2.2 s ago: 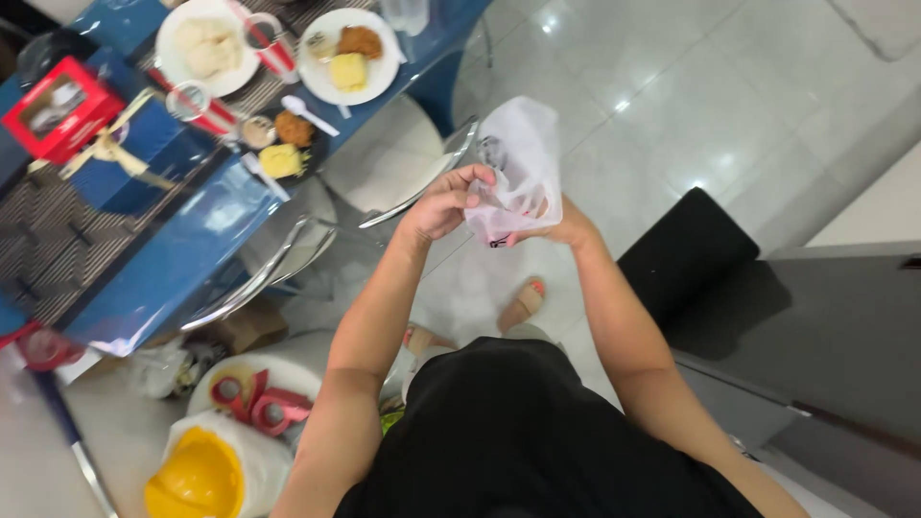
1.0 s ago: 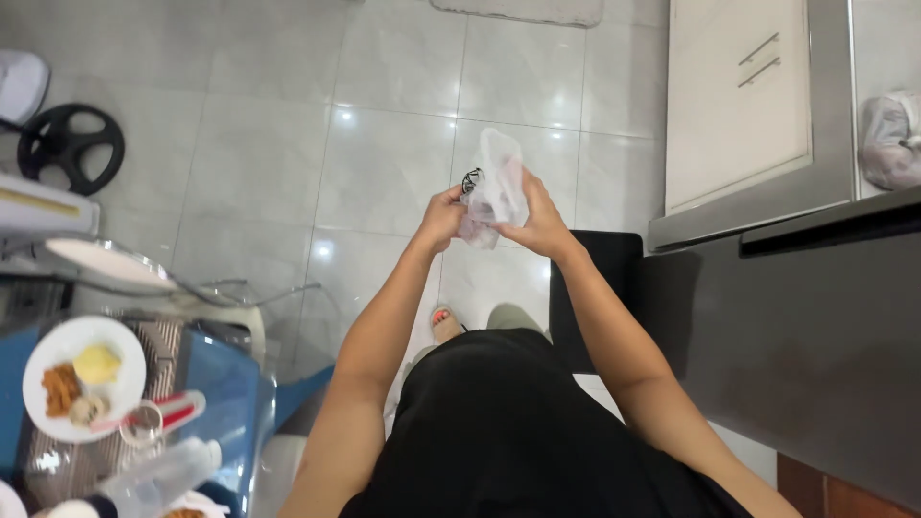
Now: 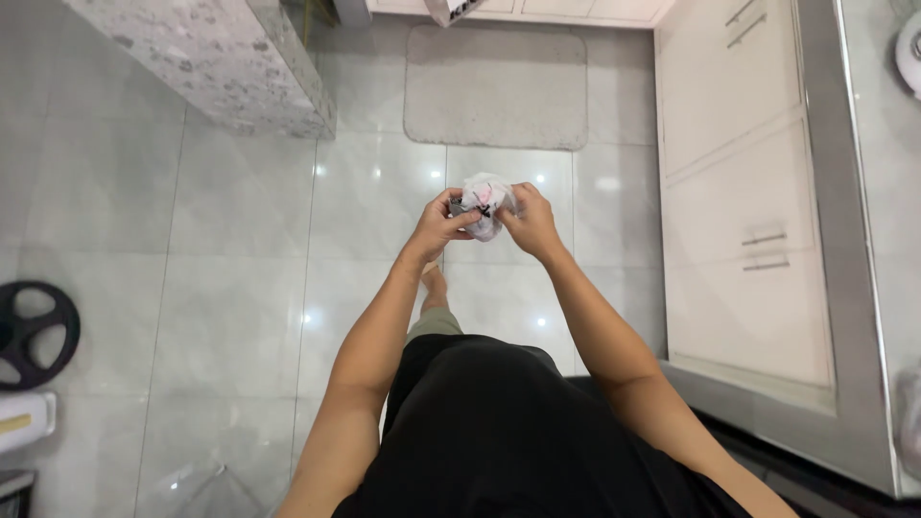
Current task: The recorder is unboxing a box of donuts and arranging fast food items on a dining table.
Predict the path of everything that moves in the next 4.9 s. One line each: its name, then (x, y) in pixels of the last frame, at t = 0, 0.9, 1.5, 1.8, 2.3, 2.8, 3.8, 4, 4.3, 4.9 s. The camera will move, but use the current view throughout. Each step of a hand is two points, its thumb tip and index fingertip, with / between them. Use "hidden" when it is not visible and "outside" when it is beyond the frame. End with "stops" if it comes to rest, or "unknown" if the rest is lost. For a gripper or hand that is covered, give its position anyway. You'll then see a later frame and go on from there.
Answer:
white plastic bag: (485, 203) outside outside outside hidden hidden hidden hidden hidden hidden
translucent pinkish trash bag: (452, 9) (452, 9) (452, 9) outside outside outside hidden hidden hidden hidden
left hand: (478, 215)/(475, 194) outside outside outside outside outside (383, 257)/(379, 265) (360, 303)/(359, 307) (293, 368)/(294, 369) outside
right hand: (499, 210)/(500, 192) outside outside outside outside outside (329, 194)/(335, 187) (295, 245)/(304, 227) (214, 313)/(211, 284) (94, 492)/(93, 458)

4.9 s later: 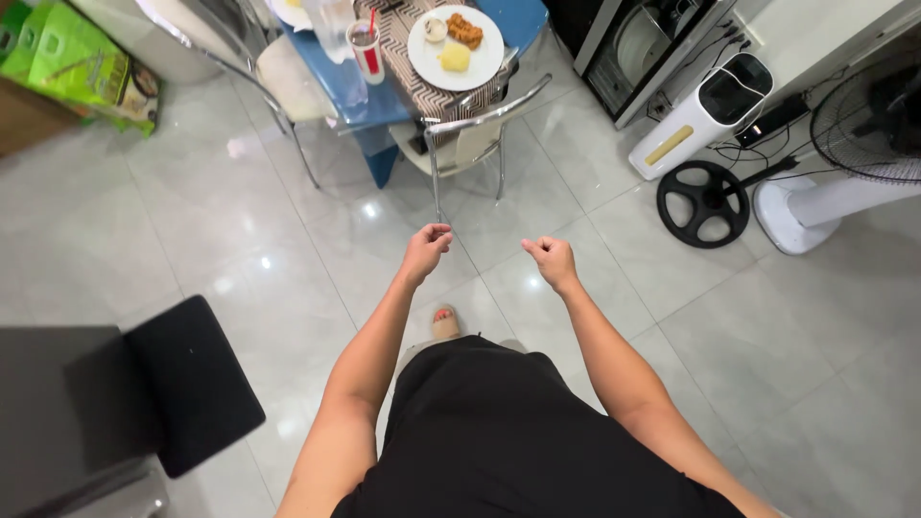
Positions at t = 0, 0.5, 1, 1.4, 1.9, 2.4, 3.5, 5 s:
left hand: (450, 235)/(450, 230) (522, 116)/(522, 112) (607, 18)/(606, 16) outside outside outside outside outside
right hand: (524, 240)/(542, 259) (585, 152)/(593, 170) (665, 46)/(674, 63) outside outside outside outside outside

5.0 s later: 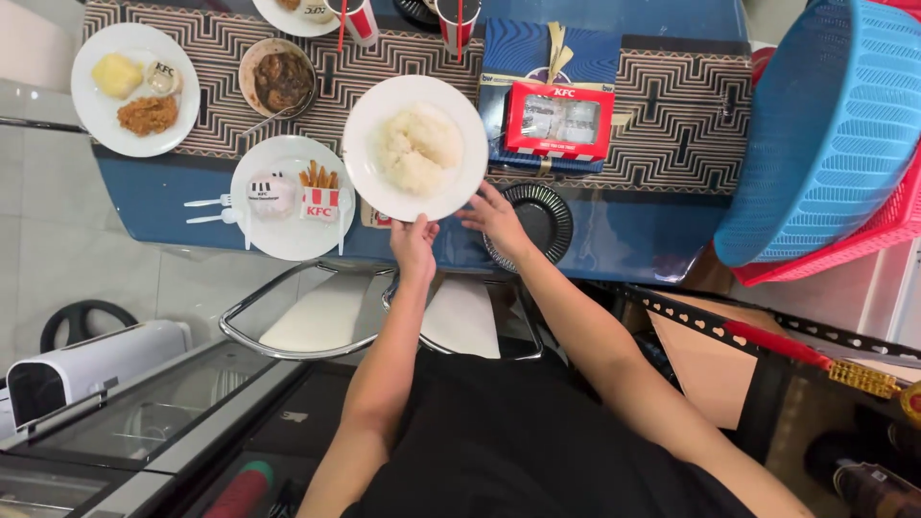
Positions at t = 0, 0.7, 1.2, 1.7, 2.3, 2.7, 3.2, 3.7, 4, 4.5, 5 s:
white plate of rice: (416, 148) (687, 117) (688, 145) (669, 136) stops
red KFC windowed box: (558, 121) (558, 121) (558, 121) (558, 121) (562, 125) (571, 151) (540, 177) (438, 230) (425, 237) (426, 248) (421, 239)
left hand: (422, 213)/(411, 201) (571, 206)/(568, 189) (503, 189)/(491, 176) (483, 172)/(473, 155) (524, 149)/(506, 123) (536, 166)/(522, 148) (502, 191)/(488, 175) (377, 239)/(411, 214) (378, 223)/(407, 209) (396, 224)/(429, 225) (367, 241)/(395, 227)
right hand: (470, 198)/(467, 180) (683, 190)/(685, 180) (676, 196)/(683, 189) (661, 186)/(668, 178) (601, 151)/(615, 140) (618, 170)/(617, 170) (580, 190)/(588, 183) (465, 266)/(481, 248) (422, 272)/(467, 223) (419, 274)/(441, 223) (487, 239)/(480, 203)

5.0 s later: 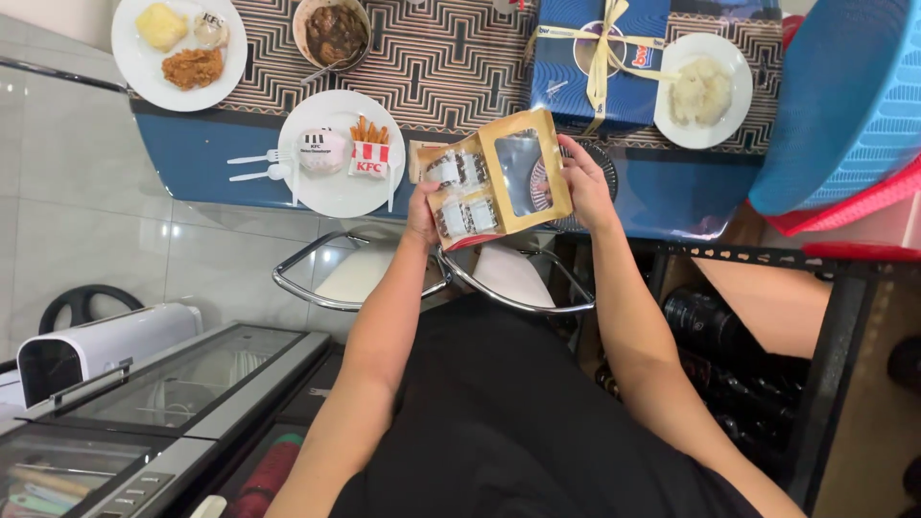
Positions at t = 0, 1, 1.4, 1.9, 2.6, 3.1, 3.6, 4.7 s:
red KFC windowed box: (486, 183) (445, 180) (436, 153) (443, 163) (433, 157) (429, 158) (410, 139) (234, 183)
wrapped chocolate pastry: (449, 170) (394, 153) (384, 103) (461, 5) stops
wrapped chocolate pastry: hidden hidden hidden (418, 142) (403, 143) (399, 144) (373, 127) (199, 123)
wrapped chocolate pastry: (455, 219) (413, 205) (398, 178) (405, 185) (395, 187) (392, 190) (376, 178) (227, 233)
left hand: (435, 182)/(459, 171) (400, 166)/(418, 157) (390, 132)/(411, 132) (398, 143)/(417, 142) (381, 150)/(407, 149) (377, 152)/(404, 151) (351, 144)/(374, 131) (179, 211)/(199, 190)
right hand: (562, 174)/(553, 140) (408, 178)/(395, 140) (405, 99)/(406, 86) (485, 8)/(483, 17) (477, 18)/(476, 18) (477, 16)/(477, 22) (402, 21)/(402, 1) (203, 129)/(203, 113)

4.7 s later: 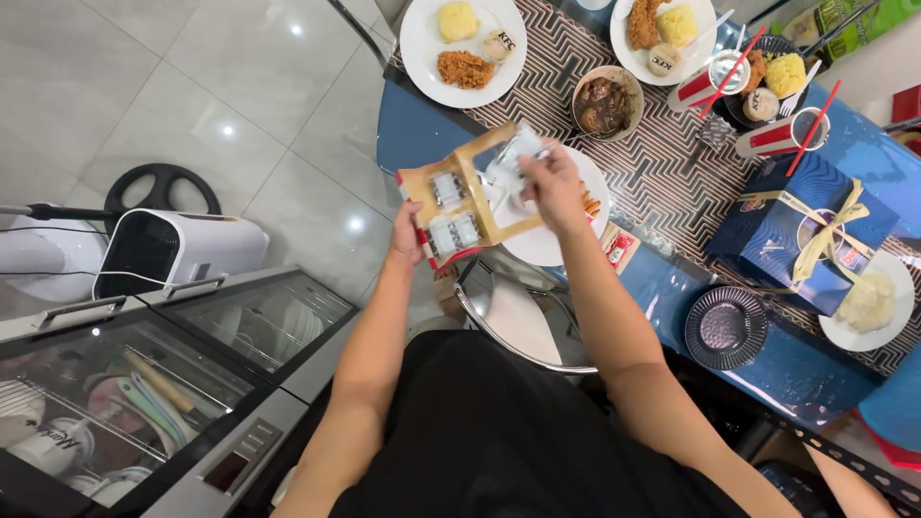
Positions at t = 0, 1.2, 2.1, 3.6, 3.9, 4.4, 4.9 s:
red KFC windowed box: (472, 199) (437, 169) (448, 186) (359, 147) (325, 109) (315, 101) (331, 103)
wrapped chocolate pastry: (518, 158) (551, 231) (528, 235) stops
wrapped chocolate pastry: (448, 189) (411, 170) (423, 183) (485, 127) (464, 124) (413, 107) (413, 113)
wrapped chocolate pastry: (442, 237) (415, 217) (421, 233) (332, 190) (296, 154) (288, 145) (300, 142)
left hand: (418, 202)/(435, 188) (382, 185)/(399, 166) (395, 197)/(414, 179) (297, 154)/(321, 140) (258, 115)/(282, 104) (250, 106)/(276, 100) (267, 102)/(294, 97)
right hand: (518, 165)/(524, 151) (559, 231)/(565, 218) (561, 216)/(568, 214) (473, 127)/(505, 111) (450, 123)/(478, 106) (395, 99)/(427, 94) (434, 90)/(447, 102)

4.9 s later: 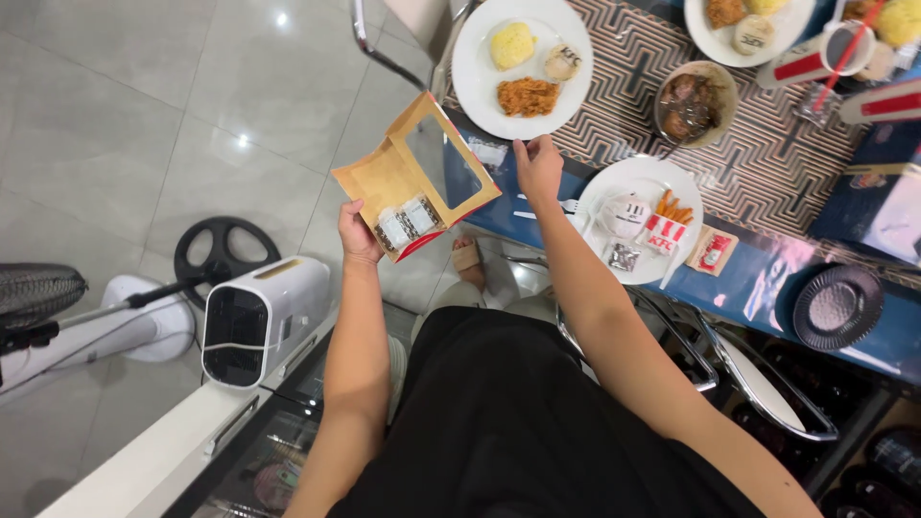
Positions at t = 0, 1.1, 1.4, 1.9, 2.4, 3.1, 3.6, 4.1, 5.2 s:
red KFC windowed box: (414, 180) (743, 305) (759, 309) (772, 280) (768, 272) (838, 315) (827, 325) (830, 292) (886, 299)
wrapped chocolate pastry: (393, 227) (684, 326) (715, 340) (724, 303) (852, 285) (896, 296) (794, 326) (801, 324) (806, 317)
left hand: (356, 199)/(376, 181) (689, 295)/(707, 283) (708, 300)/(719, 287) (725, 268)/(735, 257) (731, 260)/(739, 247) (795, 310)/(803, 291) (776, 319)/(787, 311) (776, 295)/(788, 279) (812, 283)/(824, 269)
right hand: (515, 141)/(529, 149) (696, 345)/(720, 321) (716, 348)/(724, 327) (725, 305)/(731, 294) (855, 299)/(862, 285) (903, 312)/outside (801, 339)/(803, 311) (801, 341)/(817, 310) outside

